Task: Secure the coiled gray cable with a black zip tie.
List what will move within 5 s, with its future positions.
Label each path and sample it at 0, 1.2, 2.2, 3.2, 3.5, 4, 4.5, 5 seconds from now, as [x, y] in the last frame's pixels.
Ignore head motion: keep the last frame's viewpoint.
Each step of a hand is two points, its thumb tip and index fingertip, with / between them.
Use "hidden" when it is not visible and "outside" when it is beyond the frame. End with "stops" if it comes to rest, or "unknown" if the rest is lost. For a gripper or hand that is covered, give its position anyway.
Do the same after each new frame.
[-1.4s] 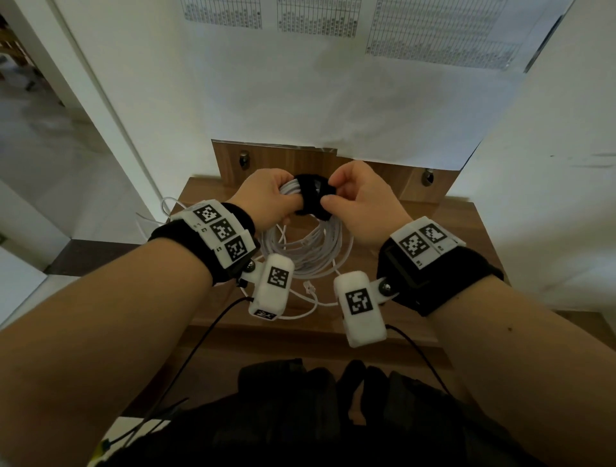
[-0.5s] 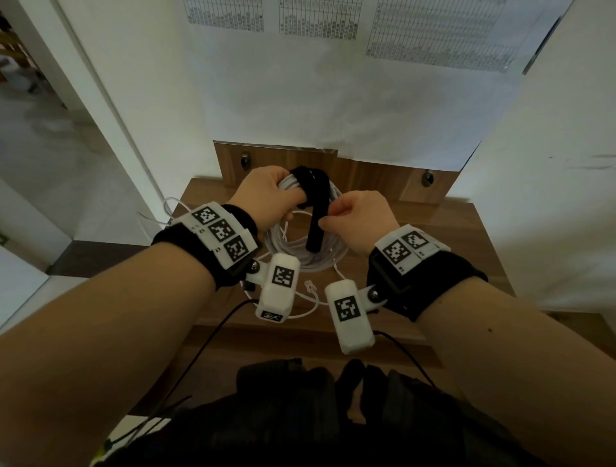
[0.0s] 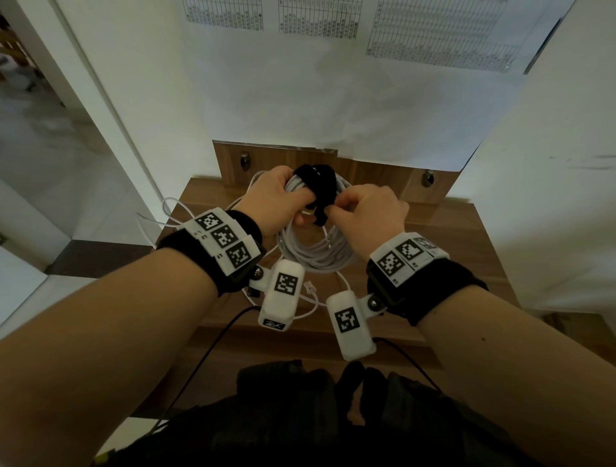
coiled gray cable: [318, 226] [323, 246] [315, 268] [312, 275] [316, 266] [337, 227] [379, 241] [423, 254]
black cable tie strap: [320, 189] [335, 207] [334, 235] [336, 241] [331, 233] [342, 190] [391, 224] [432, 234]
left hand: [316, 189]/[307, 187] [331, 211]/[327, 205] [328, 236]/[330, 229] [329, 246]/[324, 239] [324, 233]/[313, 225] [326, 201]/[329, 202] [370, 228]/[365, 243] [382, 236]/[386, 238]
right hand: [326, 202]/[328, 204] [340, 209]/[325, 230] [338, 201]/[323, 232] [322, 211]/[325, 209] [317, 217]/[312, 212] [352, 206]/[353, 212] [401, 229]/[393, 244] [443, 264]/[436, 263]

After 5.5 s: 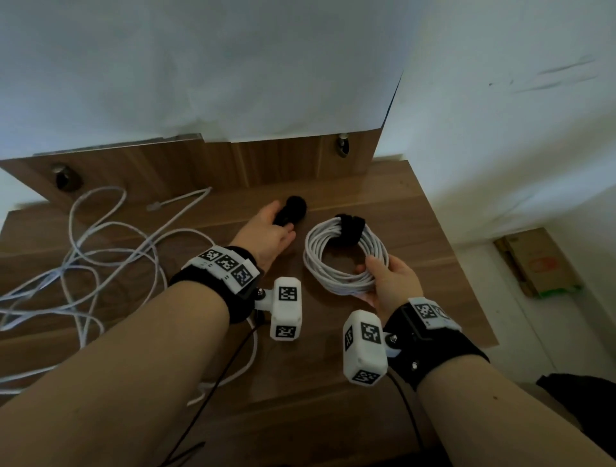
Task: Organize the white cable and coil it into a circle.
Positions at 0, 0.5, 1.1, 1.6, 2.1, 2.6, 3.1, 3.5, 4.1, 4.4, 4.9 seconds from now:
coiled gray cable: [345, 255] [334, 246] [301, 263] [294, 284] stops
black cable tie strap: [350, 229] [344, 220] [338, 224] [331, 227] [331, 227] [331, 227] [331, 227] [331, 227] [331, 227] hidden hidden
long white cable: [91, 265] [91, 265] [91, 265] [91, 265] [91, 265] [72, 290] [59, 281] [45, 301] [131, 302] [105, 276] [131, 279]
left hand: [287, 239]/[277, 205] [272, 242]/[270, 215] [188, 266]/[191, 232] [11, 371]/outside outside outside [40, 369]/[41, 344] [137, 348]/[147, 330] [73, 321]/[86, 296] [68, 292]/[115, 288] [54, 283]/[100, 281]
right hand: [368, 259]/[362, 258] [358, 240]/[361, 246] [320, 230]/[329, 222] [166, 296]/[172, 291] [86, 327]/[99, 321] [165, 362]/[182, 354] [192, 320]/[185, 311] [162, 304]/[136, 293] [86, 342]/[117, 344] [91, 265]/[87, 284] [126, 214]/[155, 222]

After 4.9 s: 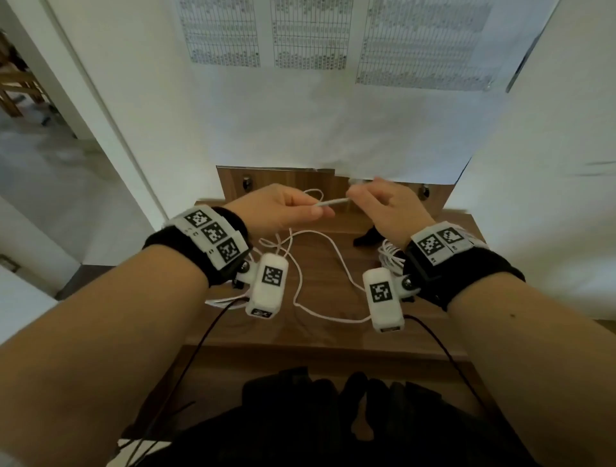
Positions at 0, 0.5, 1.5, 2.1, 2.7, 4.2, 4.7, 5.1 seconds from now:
long white cable: [308, 236] [312, 217] [324, 228] [333, 218] [318, 192] [343, 216] [342, 207] [339, 228]
left hand: [325, 207]/[334, 214] [312, 200]/[324, 207] [345, 194]/[346, 192] [334, 165]/[332, 187] [326, 222]/[330, 226] [335, 185]/[335, 187] [321, 183]/[329, 205] [335, 191]/[332, 210]
right hand: [352, 188]/[347, 200] [430, 141]/[425, 143] [339, 177]/[338, 204] [360, 164]/[346, 192] [414, 138]/[414, 154] [348, 192]/[353, 211] [367, 165]/[384, 197] [352, 176]/[357, 206]

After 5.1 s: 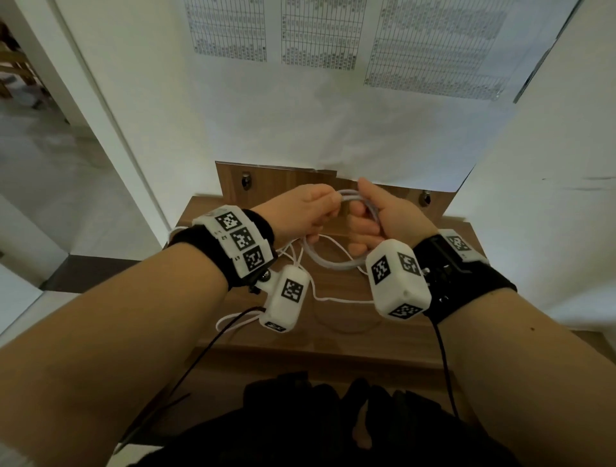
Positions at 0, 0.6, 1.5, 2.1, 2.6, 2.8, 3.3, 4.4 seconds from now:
long white cable: [339, 231] [344, 209] [336, 240] [335, 243] [342, 233] [363, 182] [402, 161] [331, 229]
left hand: [340, 195]/[336, 215] [335, 209]/[333, 230] [335, 212]/[323, 221] [328, 217]/[320, 232] [319, 195]/[323, 238] [308, 220]/[307, 233] [312, 237]/[323, 242] [343, 212]/[349, 208]
right hand: [358, 181]/[362, 212] [381, 172]/[382, 203] [333, 201]/[333, 218] [335, 222]/[329, 222] [359, 185]/[365, 213] [403, 139]/[400, 169] [435, 159]/[427, 168] [340, 189]/[335, 211]

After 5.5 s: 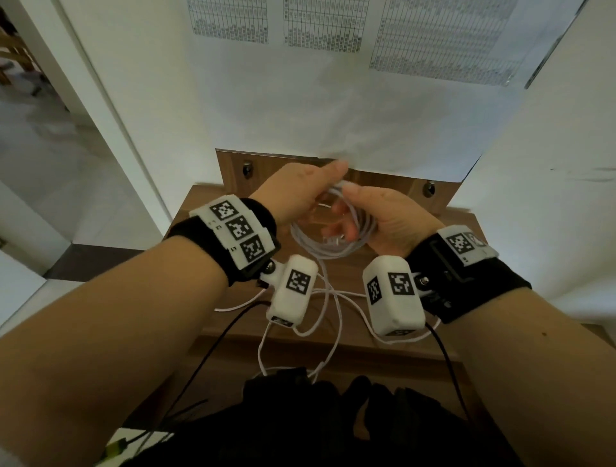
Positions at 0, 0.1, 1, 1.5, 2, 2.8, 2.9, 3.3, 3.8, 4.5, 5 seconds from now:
long white cable: [332, 226] [327, 240] [355, 185] [372, 193] [368, 210] [329, 245] [336, 229] [342, 213] [336, 237] [376, 197] [433, 179]
left hand: [347, 158]/[328, 203] [352, 163]/[335, 203] [347, 206]/[347, 216] [357, 242]/[349, 249] [352, 232]/[347, 237] [348, 192]/[337, 203] [346, 189]/[339, 217] [331, 190]/[334, 208] [347, 197]/[336, 219] [319, 240]/[326, 251] [307, 234]/[316, 249]
right hand: [339, 192]/[338, 216] [338, 184]/[344, 212] [394, 151]/[387, 178] [409, 169]/[397, 190] [375, 188]/[371, 202] [346, 192]/[354, 226] [361, 182]/[365, 215] [374, 171]/[370, 202] [352, 190]/[351, 218] [413, 165]/[413, 190] [473, 165]/[480, 187]

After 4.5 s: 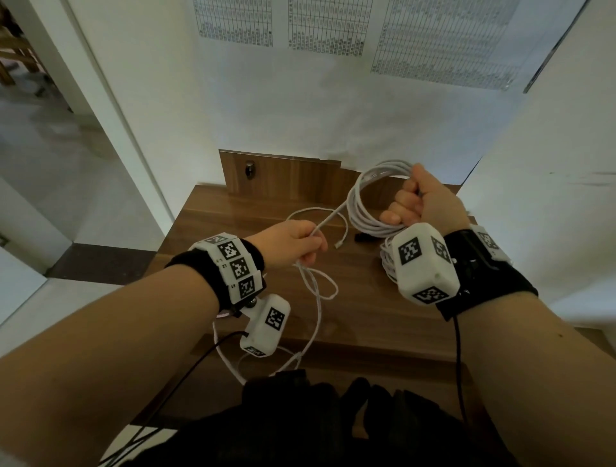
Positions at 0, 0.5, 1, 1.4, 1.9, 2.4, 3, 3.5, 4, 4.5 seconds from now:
long white cable: [377, 197] [433, 180] [424, 195] [343, 250] [336, 240] [362, 214] [368, 217] [354, 222] [357, 211] [355, 209]
left hand: [320, 239]/[327, 250] [309, 233]/[318, 248] [341, 236]/[345, 251] [360, 215]/[363, 227] [335, 189]/[321, 210] [327, 239]/[332, 232] [299, 196]/[300, 205] [357, 202]/[365, 206] [356, 225]/[352, 231] [339, 225]/[340, 218]
right hand: [414, 166]/[414, 191] [472, 166]/[480, 188] [450, 180]/[448, 190] [342, 207]/[354, 233] [353, 196]/[355, 221] [392, 174]/[389, 198] [399, 186]/[394, 205] [375, 194]/[370, 210] [371, 185]/[370, 209] [384, 174]/[384, 202]

